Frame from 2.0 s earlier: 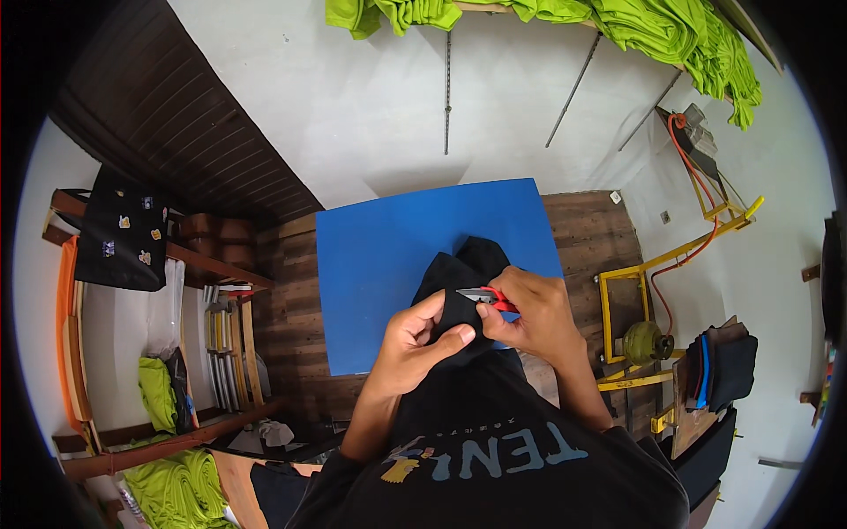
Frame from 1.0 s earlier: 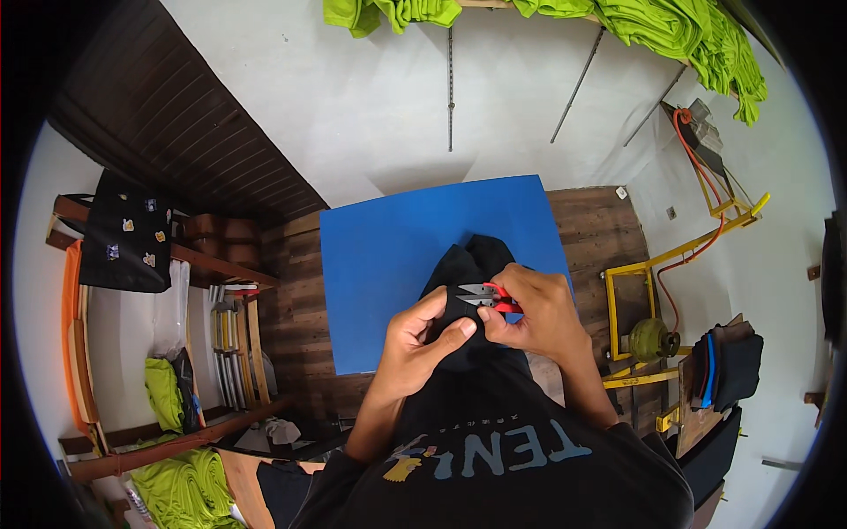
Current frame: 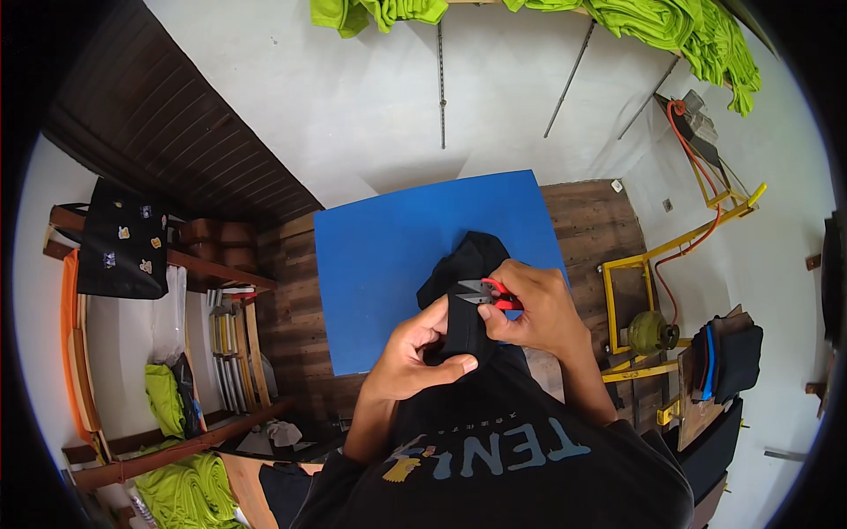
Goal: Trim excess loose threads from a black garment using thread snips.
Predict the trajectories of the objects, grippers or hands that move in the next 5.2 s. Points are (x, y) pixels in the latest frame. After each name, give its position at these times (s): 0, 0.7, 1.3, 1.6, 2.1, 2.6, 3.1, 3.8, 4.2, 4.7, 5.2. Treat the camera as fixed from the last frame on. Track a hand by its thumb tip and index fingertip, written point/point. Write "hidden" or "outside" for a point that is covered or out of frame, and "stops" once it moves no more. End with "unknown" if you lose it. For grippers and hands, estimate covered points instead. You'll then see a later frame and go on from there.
red thread snips: (491, 292) (489, 294) (484, 295) (484, 293) (485, 294) (496, 276) (543, 240) (493, 296) (487, 297) (494, 289) (517, 264)
left hand: (475, 362)/(474, 288) (474, 352)/(478, 300) (464, 332)/(467, 295) (466, 341)/(468, 291) (465, 348)/(469, 290) (456, 323)/(471, 288) (453, 311)/(464, 281) (473, 323)/(478, 300) (469, 325)/(474, 309) (475, 326)/(455, 334) (440, 306)/(460, 291)
right hand: (483, 305)/(502, 292) (479, 306)/(498, 295) (477, 306)/(493, 295) (478, 303)/(494, 293) (475, 305)/(490, 289) (486, 282)/(501, 279) (516, 246)/(516, 246) (484, 307)/(502, 298) (478, 307)/(501, 301) (484, 296)/(502, 287) (498, 272)/(500, 265)

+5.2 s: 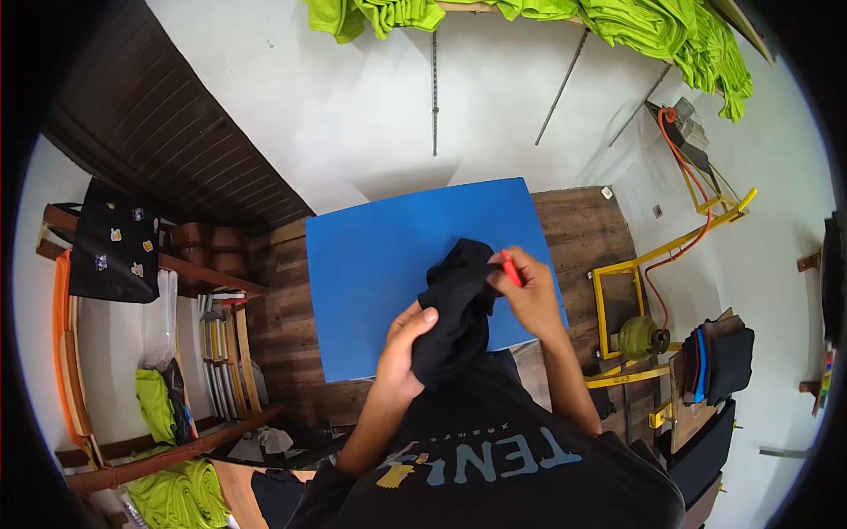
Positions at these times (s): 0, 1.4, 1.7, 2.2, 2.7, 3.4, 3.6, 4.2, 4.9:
red thread snips: (510, 270) (482, 302) (484, 301) (485, 300) (484, 303) (479, 302) (482, 299) (487, 293) (476, 317)
left hand: (433, 312)/(453, 297) (457, 335)/(467, 313) (458, 351)/(471, 310) (454, 327)/(466, 305) (461, 353)/(458, 348) (449, 341)/(457, 322) (452, 345)/(461, 327) (448, 358)/(459, 328) (444, 353)/(444, 350)
right hand: (490, 278)/(492, 271) (476, 309)/(495, 304) (475, 312)/(494, 304) (473, 309)/(495, 303) (477, 313)/(493, 304) (467, 313)/(486, 305) (470, 308)/(493, 303) (473, 304)/(496, 300) (468, 323)/(490, 315)

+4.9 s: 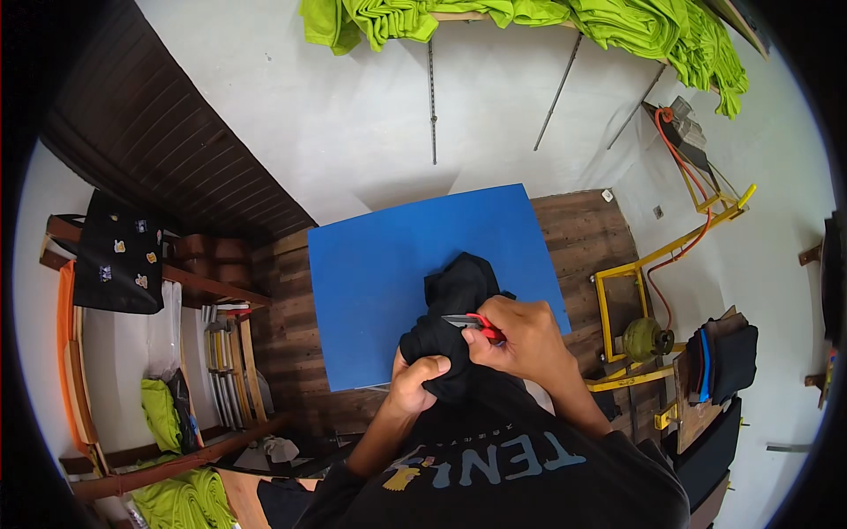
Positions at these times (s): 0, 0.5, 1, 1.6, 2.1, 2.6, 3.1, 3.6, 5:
black garment: (449, 324) (450, 328) (448, 327) (458, 317) (494, 310) (507, 320) (521, 318) (533, 312) (535, 297)
red thread snips: (475, 324) (486, 311) (482, 313) (499, 273) (540, 233) (546, 298) (559, 305) (597, 278) (598, 241)
left hand: (445, 360)/(445, 357) (448, 361)/(446, 359) (448, 357)/(451, 351) (456, 347)/(463, 332) (485, 348)/(496, 311) (496, 364)/(509, 317) (514, 354)/(530, 312) (530, 349)/(538, 293) (529, 299)/(549, 277)
right hand: (467, 331)/(489, 322) (479, 316)/(493, 304) (475, 313)/(491, 308) (488, 288)/(503, 282) (524, 233)/(515, 255) (533, 310)/(548, 301) (549, 311)/(567, 310) (572, 297)/(575, 287) (579, 243)/(579, 233)

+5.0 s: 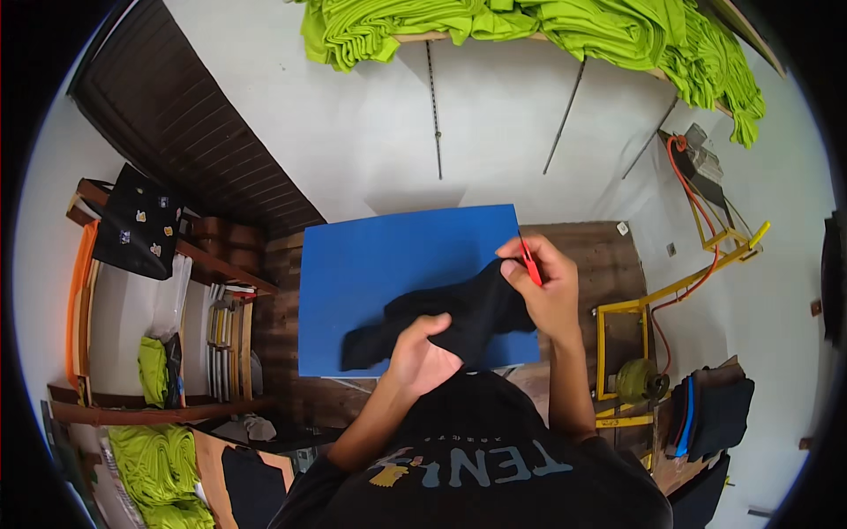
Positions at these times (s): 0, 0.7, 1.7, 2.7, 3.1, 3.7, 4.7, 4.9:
red thread snips: (529, 262) (485, 318) (485, 315) (492, 313) (495, 306) (497, 310) (504, 321) (496, 323)
left hand: (443, 313)/(477, 295) (453, 322)/(463, 311) (455, 310)/(466, 304) (453, 310)/(479, 299) (452, 331)/(481, 303) (448, 341)/(474, 306) (460, 361)/(472, 323) (461, 342)/(467, 324)
right hand: (505, 262)/(507, 251) (477, 327)/(493, 311) (476, 322)/(495, 310) (479, 318)/(499, 312) (482, 314)/(504, 306) (484, 319)/(503, 309) (494, 333)/(508, 313) (488, 333)/(503, 315)

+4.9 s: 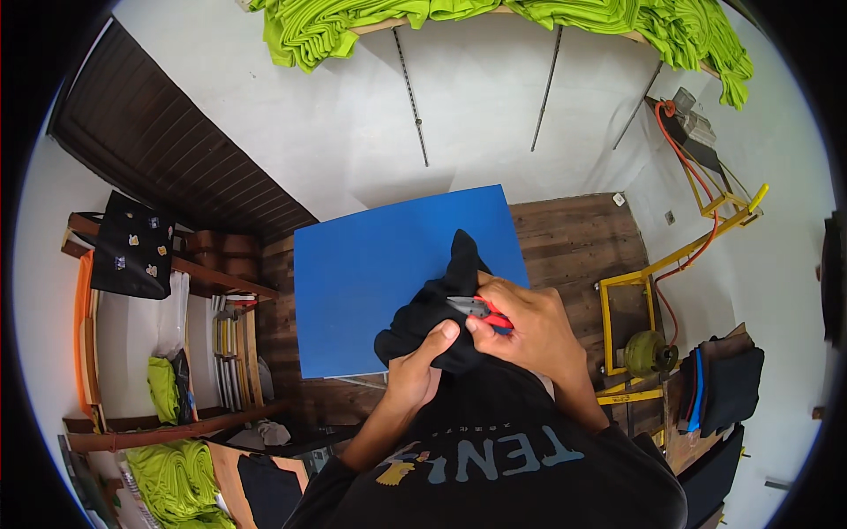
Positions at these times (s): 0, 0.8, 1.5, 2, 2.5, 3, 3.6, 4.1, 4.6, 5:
red thread snips: (480, 311) (475, 292) (491, 299) (487, 307) (472, 319) (501, 280) (508, 271) (486, 302) (488, 295) (518, 264)
left hand: (445, 333)/(450, 314) (435, 333)/(447, 303) (432, 335)/(448, 302) (437, 352)/(446, 320) (429, 348)/(446, 322) (427, 328)/(452, 303) (424, 333)/(446, 298) (421, 350)/(443, 314) (415, 361)/(439, 328) (404, 334)/(442, 303)
right hand: (473, 322)/(486, 302) (465, 303)/(480, 284) (476, 313)/(491, 288) (476, 317)/(494, 308) (467, 328)/(485, 320) (477, 283)/(485, 284) (478, 273)/(483, 269) (472, 311)/(495, 306) (477, 299)/(498, 303) (492, 276)/(507, 276)

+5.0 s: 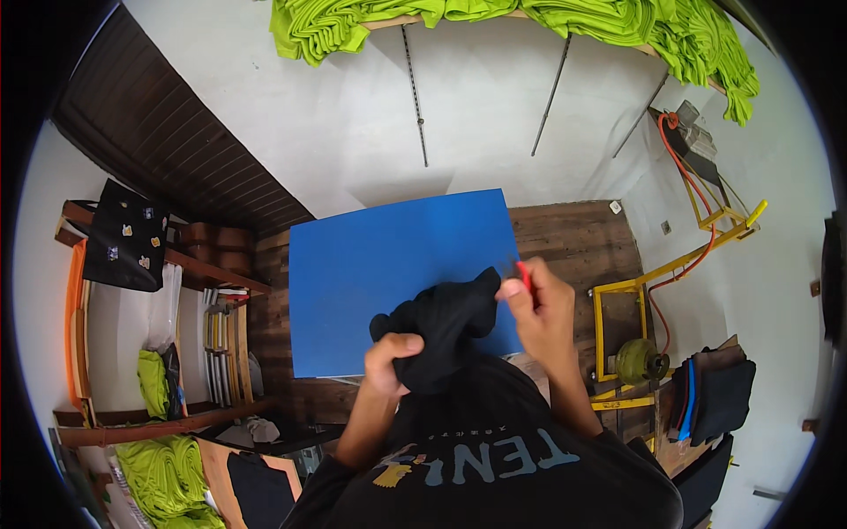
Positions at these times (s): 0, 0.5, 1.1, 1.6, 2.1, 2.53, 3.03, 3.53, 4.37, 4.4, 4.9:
black garment: (438, 327) (421, 297) (372, 202) (437, 244) (422, 272) (452, 228) (470, 246) (415, 327) (456, 327) (455, 327) (438, 327)
red thread snips: (523, 275) (577, 261) (574, 224) (654, 135) (484, 144) (562, 223) (623, 183) (447, 268) (521, 275) (525, 270) (499, 272)
left hand: (406, 341)/(444, 311) (362, 261)/(372, 250) (287, 62)/(322, 85) (328, 208)/(286, 241) (430, 211)/(437, 225) (469, 109)/(469, 137) (395, 231)/(391, 219) (401, 316)/(374, 283) (426, 325)/(408, 303) (421, 326)/(400, 308) (377, 339)/(352, 321)
right hand: (497, 286)/(511, 287) (527, 275)/(554, 267) (552, 223)/(557, 225) (599, 120)/(602, 112) (454, 154)/(445, 163) (540, 223)/(544, 231) (589, 162)/(591, 165) (409, 291)/(418, 269) (482, 285)/(493, 276) (484, 283)/(494, 275) (467, 276)/(473, 271)

